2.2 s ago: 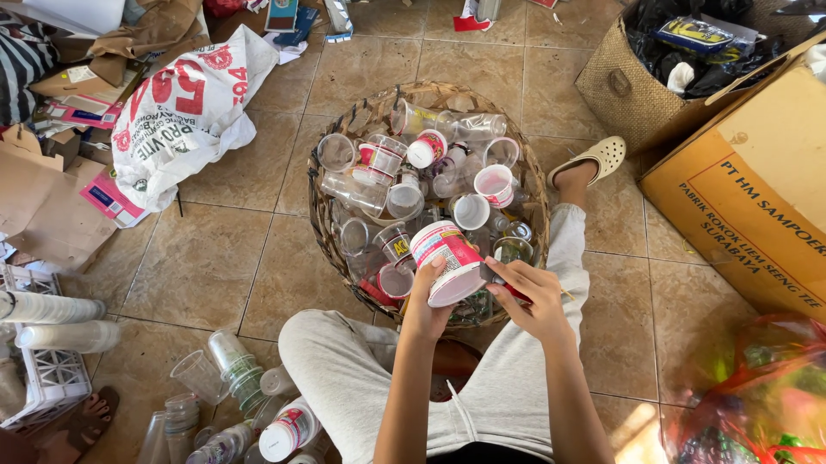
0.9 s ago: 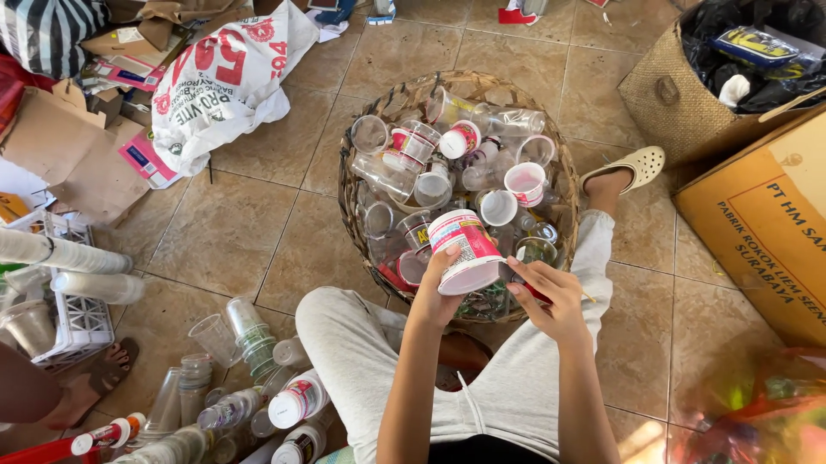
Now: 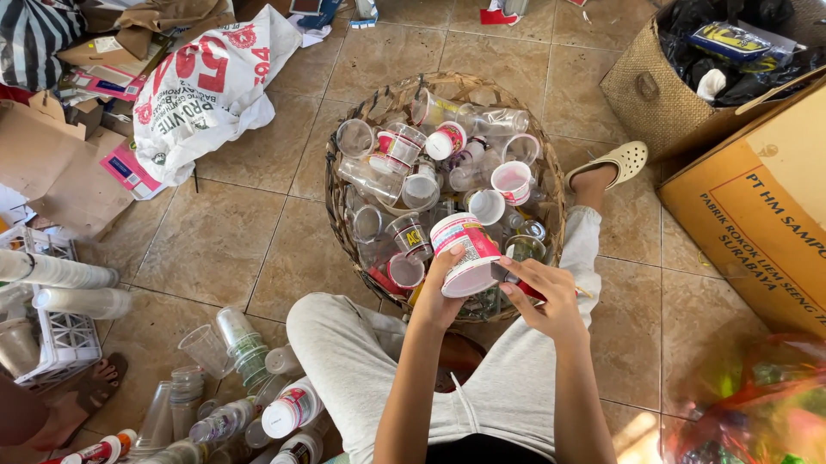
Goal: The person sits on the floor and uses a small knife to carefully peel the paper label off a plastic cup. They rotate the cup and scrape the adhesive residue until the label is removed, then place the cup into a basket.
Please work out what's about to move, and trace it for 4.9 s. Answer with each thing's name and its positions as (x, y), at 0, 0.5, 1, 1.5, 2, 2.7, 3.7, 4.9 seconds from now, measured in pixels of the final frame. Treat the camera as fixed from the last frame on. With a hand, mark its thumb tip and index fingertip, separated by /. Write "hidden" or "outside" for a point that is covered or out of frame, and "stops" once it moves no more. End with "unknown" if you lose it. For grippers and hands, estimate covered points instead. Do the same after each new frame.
left hand: (461, 242)/(472, 238) (459, 245)/(462, 235) (460, 240)/(475, 237) (455, 246)/(467, 236) (466, 253)/(461, 239) (471, 258)/(451, 243) stops
right hand: (505, 281)/(497, 258) (508, 276)/(498, 252) (510, 277)/(500, 246) (502, 282)/(486, 258) (493, 273)/(485, 243) (503, 267)/(500, 238) (510, 270)/(498, 241) (500, 275)/(490, 253)

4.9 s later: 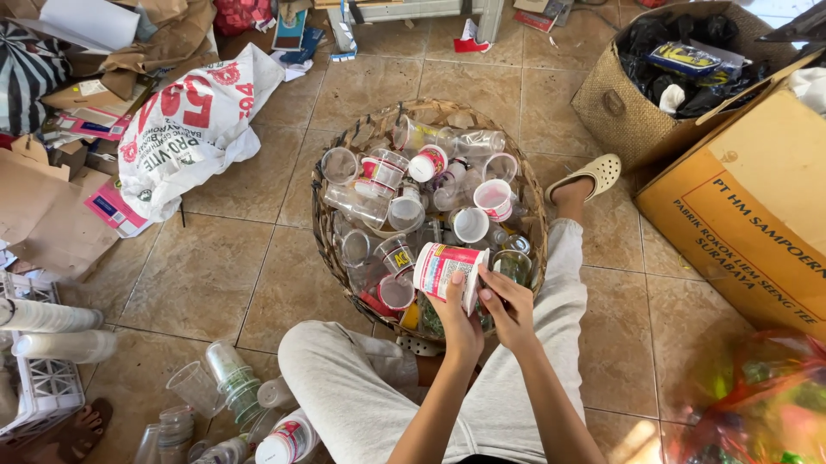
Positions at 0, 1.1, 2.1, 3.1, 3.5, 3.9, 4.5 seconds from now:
red utility knife: (498, 294) (508, 304) (501, 316) (507, 311) (501, 310) stops
left hand: (460, 275)/(436, 265) (468, 263)/(449, 259) (445, 261)/(457, 256) (483, 276)/(461, 269) (474, 275)/(454, 268) (471, 277)/(452, 268) (485, 282)/(455, 268)
right hand: (486, 291)/(475, 270) (488, 292)/(475, 279) (477, 312)/(464, 304) (485, 301)/(480, 291) (480, 301)/(475, 288) (479, 302)/(474, 287) (501, 277)/(493, 263)

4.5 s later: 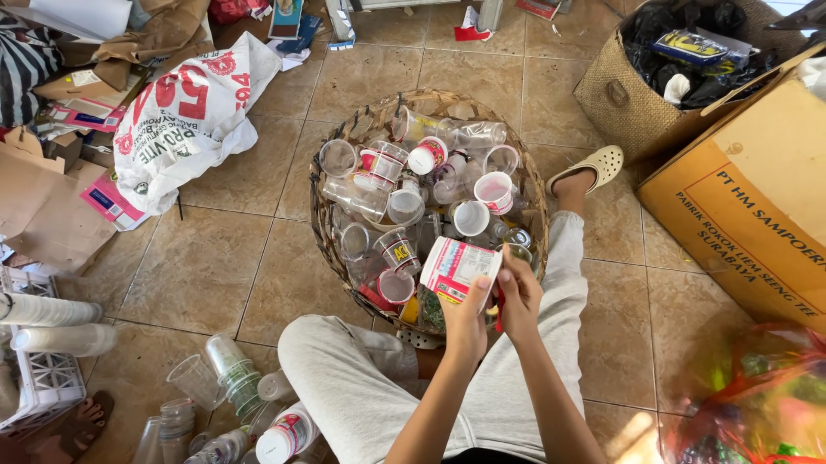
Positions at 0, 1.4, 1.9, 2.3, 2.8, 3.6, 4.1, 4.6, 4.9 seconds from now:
white and pink plastic cup: (461, 272) (449, 266) (451, 266) (421, 261) (405, 258) (396, 258) (411, 252) (409, 243) (387, 242)
red utility knife: (501, 303) (490, 297) (490, 295) (510, 295) (509, 293) (514, 278) (504, 278) (502, 289) (451, 308)
left hand: (486, 278)/(456, 263) (472, 278)/(457, 268) (473, 279)/(457, 266) (425, 274)/(414, 240) (397, 269)/(399, 238) (376, 266)/(390, 237) (370, 247)/(406, 234) (370, 233)/(405, 226) (350, 236)/(379, 228)
right hand: (502, 272)/(494, 258) (495, 273)/(487, 262) (496, 259)/(490, 240) (527, 255)/(509, 236) (542, 241)/(526, 279) (484, 271)/(487, 262) (474, 275)/(477, 272) (479, 287)/(482, 290) (436, 318)/(446, 307)

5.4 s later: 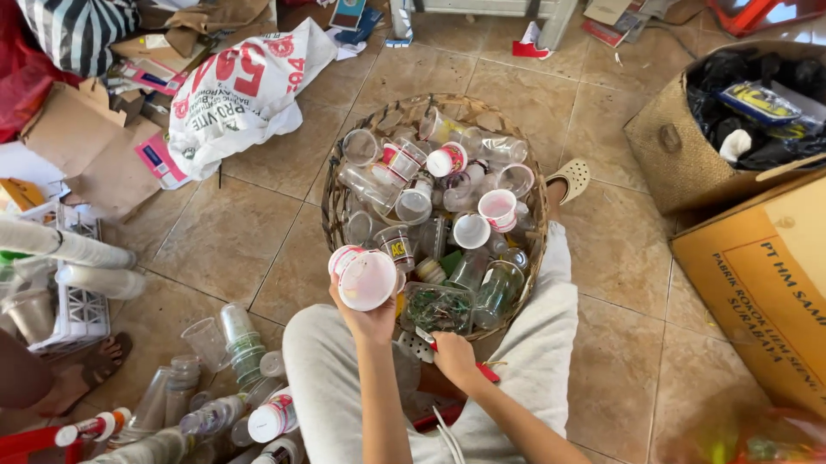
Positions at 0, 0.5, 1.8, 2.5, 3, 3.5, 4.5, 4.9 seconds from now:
white and pink plastic cup: (363, 277) (375, 281) (452, 280) (459, 287) (453, 285) (444, 279) (424, 304) (430, 300)
red utility knife: (458, 356) (459, 351) (491, 322) (499, 317) (502, 316) (486, 311) (496, 322) (497, 320)
left hand: (331, 279)/(356, 259) (343, 275)/(370, 267) (420, 267)/(451, 263) (456, 290)/(466, 272) (461, 297)/(448, 278) (454, 283)/(435, 268) (411, 293)/(421, 292) (419, 294)/(423, 289)
right hand: (439, 351)/(434, 344) (442, 344)/(432, 332) (473, 316)/(469, 287) (475, 305)/(464, 294) (480, 302)/(473, 296) (465, 293)/(457, 279) (497, 279)/(491, 283) (475, 283)/(476, 274)

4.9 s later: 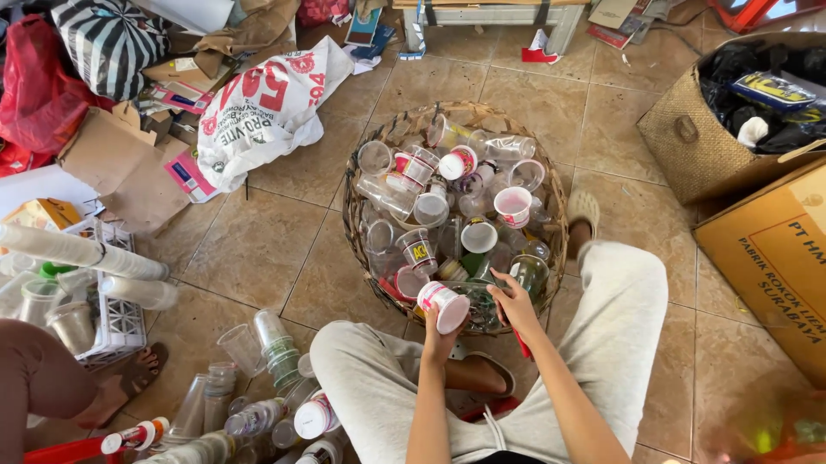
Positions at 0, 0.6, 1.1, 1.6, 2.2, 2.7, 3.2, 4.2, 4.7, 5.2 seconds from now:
white and pink plastic cup: (444, 305) (444, 310) (446, 299) (439, 292) (446, 247) (434, 218) (429, 230) (452, 251) (450, 248) (437, 253)
red utility knife: (514, 322) (492, 292) (480, 318) (531, 343) (537, 273) (490, 215) (494, 237) (516, 265) (512, 259) (508, 276)
left hand: (432, 300)/(437, 294) (433, 294)/(441, 294) (432, 291)/(452, 294) (435, 275)/(425, 284) (443, 227)/(431, 236) (410, 208)/(427, 208) (410, 216)/(431, 220) (443, 242)/(446, 246) (432, 229)/(449, 237) (416, 228)/(439, 238)
right hand: (489, 286)/(489, 276) (479, 293)/(477, 269) (465, 336)/(458, 308) (507, 304)/(505, 283) (508, 260)/(511, 229) (463, 219)/(467, 182) (465, 229)/(475, 190) (486, 255)/(494, 224) (483, 254)/(490, 227) (473, 271)/(464, 262)

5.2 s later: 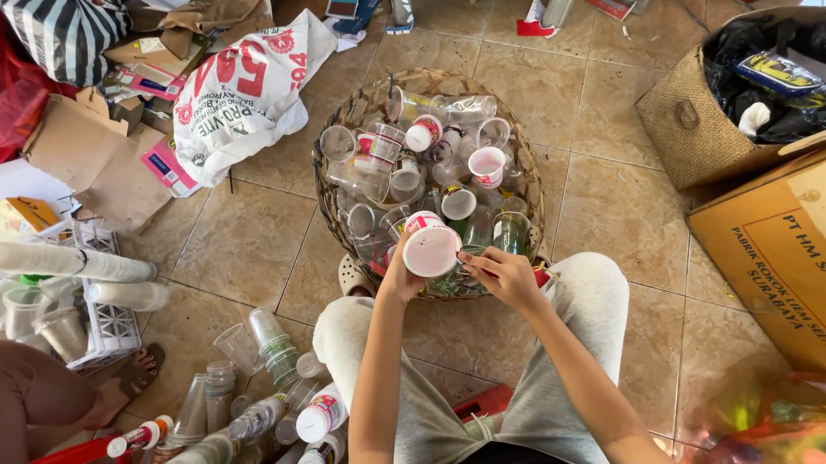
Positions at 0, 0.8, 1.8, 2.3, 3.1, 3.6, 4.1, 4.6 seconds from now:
white and pink plastic cup: (430, 245) (429, 247) (444, 252) (432, 248) (451, 247) (457, 248) stops
red utility knife: (503, 268) (500, 267) (504, 263) (507, 266) (498, 271) (487, 273) (482, 269) (483, 266)
left hand: (407, 220)/(431, 229) (411, 224)/(432, 234) (430, 230)/(436, 241) (412, 225)/(435, 236) (440, 248)/(440, 233) (447, 242)/(454, 236) stops

